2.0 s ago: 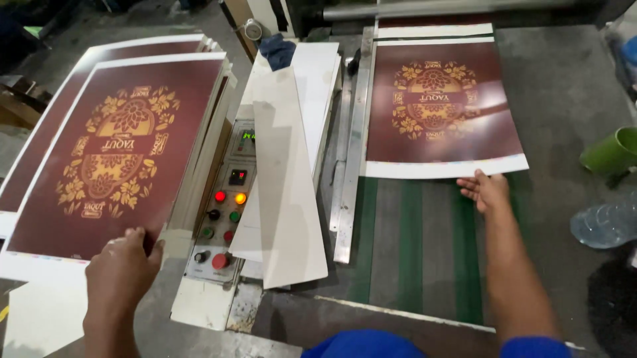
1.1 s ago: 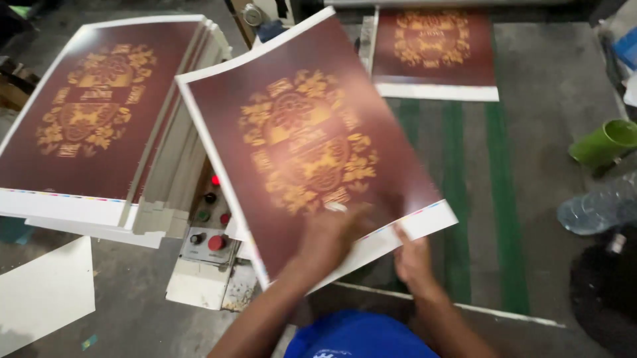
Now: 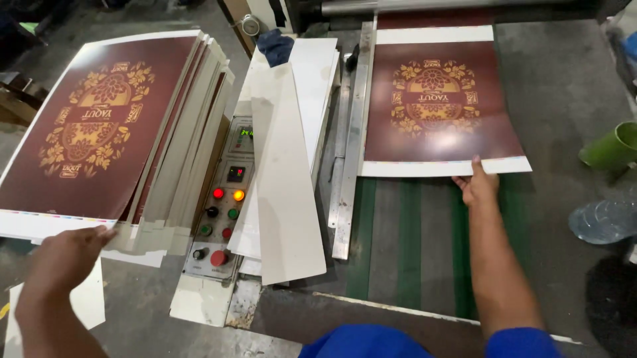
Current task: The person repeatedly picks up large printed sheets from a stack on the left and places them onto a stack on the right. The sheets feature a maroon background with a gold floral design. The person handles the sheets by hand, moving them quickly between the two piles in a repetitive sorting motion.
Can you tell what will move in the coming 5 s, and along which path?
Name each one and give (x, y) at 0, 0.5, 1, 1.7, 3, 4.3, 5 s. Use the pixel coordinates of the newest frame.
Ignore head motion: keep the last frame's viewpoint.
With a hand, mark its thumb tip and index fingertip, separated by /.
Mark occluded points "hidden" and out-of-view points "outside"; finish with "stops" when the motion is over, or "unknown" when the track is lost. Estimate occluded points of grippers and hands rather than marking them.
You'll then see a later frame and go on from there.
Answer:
maroon sheet with gold floral print: (436, 101) (411, 77) (411, 77) (411, 77) hidden hidden hidden
maroon sheet with gold floral print: (97, 119) (37, 142) (179, 186) (434, 152) (429, 72) hidden hidden
maroon sheet with gold floral print: hidden hidden (90, 127) (90, 127) (312, 206) (409, 138) (409, 138)
maroon sheet with gold floral print: hidden hidden hidden hidden (80, 134) (92, 136) (147, 220)
left hand: (111, 230)/(99, 230) (73, 219)/(60, 232) (336, 249)/(331, 245) (116, 229)/(96, 229) (276, 236)/(275, 231) (112, 215)/(98, 231) (324, 263)/(319, 252)
right hand: (478, 160)/(476, 159) (421, 209)/(428, 198) (334, 250)/(330, 232) (494, 239)/(506, 230) (421, 260)/(421, 249) (425, 247)/(421, 235) (306, 304)/(300, 272)

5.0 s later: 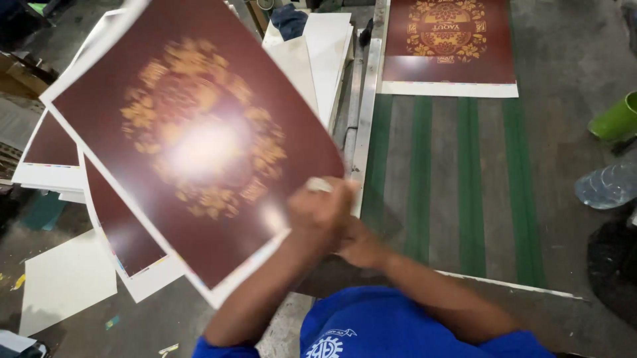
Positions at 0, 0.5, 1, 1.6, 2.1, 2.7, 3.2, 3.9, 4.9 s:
maroon sheet with gold floral print: (199, 134) (436, 140) (445, 102) (423, 54) (423, 54) (423, 54) hidden hidden hidden
maroon sheet with gold floral print: (124, 234) (171, 127) (154, 106) (237, 97) (369, 146) (421, 122) (412, 55) stops
maroon sheet with gold floral print: hidden (114, 30) (114, 30) (114, 30) (114, 30) (112, 75) (149, 102) (312, 144) (447, 133)
maroon sheet with gold floral print: hidden hidden hidden hidden hidden hidden (70, 57) (70, 57) (127, 78)
left hand: (348, 194)/(344, 184) (265, 224)/(235, 176) (202, 195)/(201, 188) (339, 224)/(337, 208) (171, 160)/(134, 151) (111, 167)/(107, 182) (233, 195)/(229, 203) (306, 197)/(309, 184) (99, 174)/(102, 189)
right hand: (325, 245)/(320, 217) (489, 241)/(498, 228) (484, 172)/(484, 169) (373, 219)/(369, 191) (470, 243)/(470, 233) (493, 254)/(498, 246) (478, 192)/(474, 189) (417, 239)/(415, 236) (485, 222)/(486, 216)

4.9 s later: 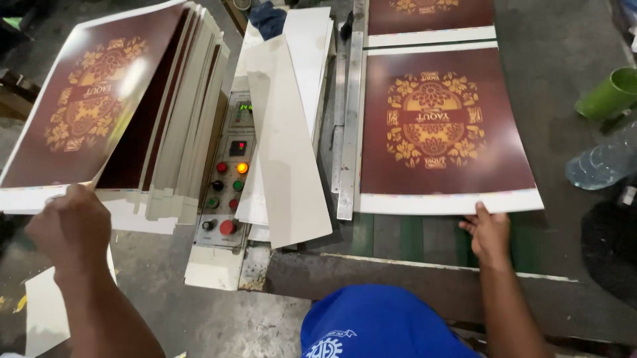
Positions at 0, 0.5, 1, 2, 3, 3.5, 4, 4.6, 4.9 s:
maroon sheet with gold floral print: (435, 121) (403, 39) (403, 39) (403, 39) hidden hidden hidden hidden hidden
maroon sheet with gold floral print: (95, 99) (146, 147) (292, 160) (433, 130) (399, 38) stops
maroon sheet with gold floral print: hidden (46, 98) (46, 98) (88, 110) (284, 162) (422, 159) (426, 148) (431, 91) (422, 3)
maroon sheet with gold floral print: hidden hidden hidden hidden (72, 104) (72, 104) (92, 96) (97, 98) (125, 114)
left hand: (79, 202)/(85, 217) (302, 211)/(295, 219) (313, 207)/(309, 200) (101, 187)/(100, 207) (318, 197)/(311, 194) (148, 192)/(111, 200) (114, 202)/(112, 212) (110, 199)/(101, 213) (184, 211)/(187, 210)
right hand: (479, 203)/(480, 197) (411, 216)/(407, 204) (412, 225)/(408, 222) (485, 219)/(488, 214) (409, 226)/(407, 222) (502, 249)/(506, 238) (491, 239)/(496, 231) (473, 163)/(478, 157) (446, 178)/(444, 173)

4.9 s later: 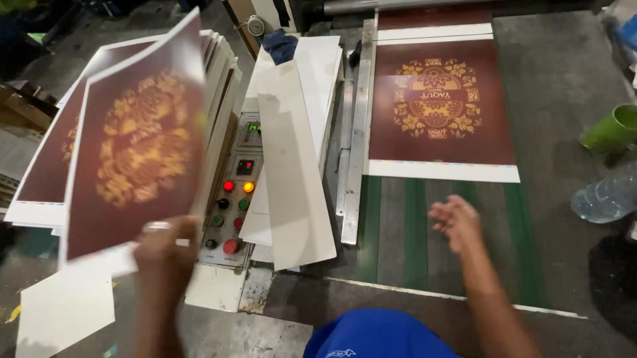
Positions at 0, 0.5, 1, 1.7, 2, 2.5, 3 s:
maroon sheet with gold floral print: (144, 139) (278, 172) (435, 179) (431, 137) (417, 115) stops
maroon sheet with gold floral print: (55, 154) (55, 154) (55, 154) (118, 140) (89, 180) (258, 186) (430, 169)
left hand: (191, 227)/(193, 227) (375, 233)/(362, 224) (153, 211)/(125, 220) (100, 220)/(101, 231) (136, 219)/(131, 227) (385, 250)/(365, 245) (139, 211)/(105, 214)
right hand: (450, 204)/(448, 199) (388, 253)/(390, 254) (513, 279)/(518, 268) (479, 207)/(478, 203) (447, 231)/(449, 219) (370, 262)/(365, 247) (499, 277)/(503, 270)

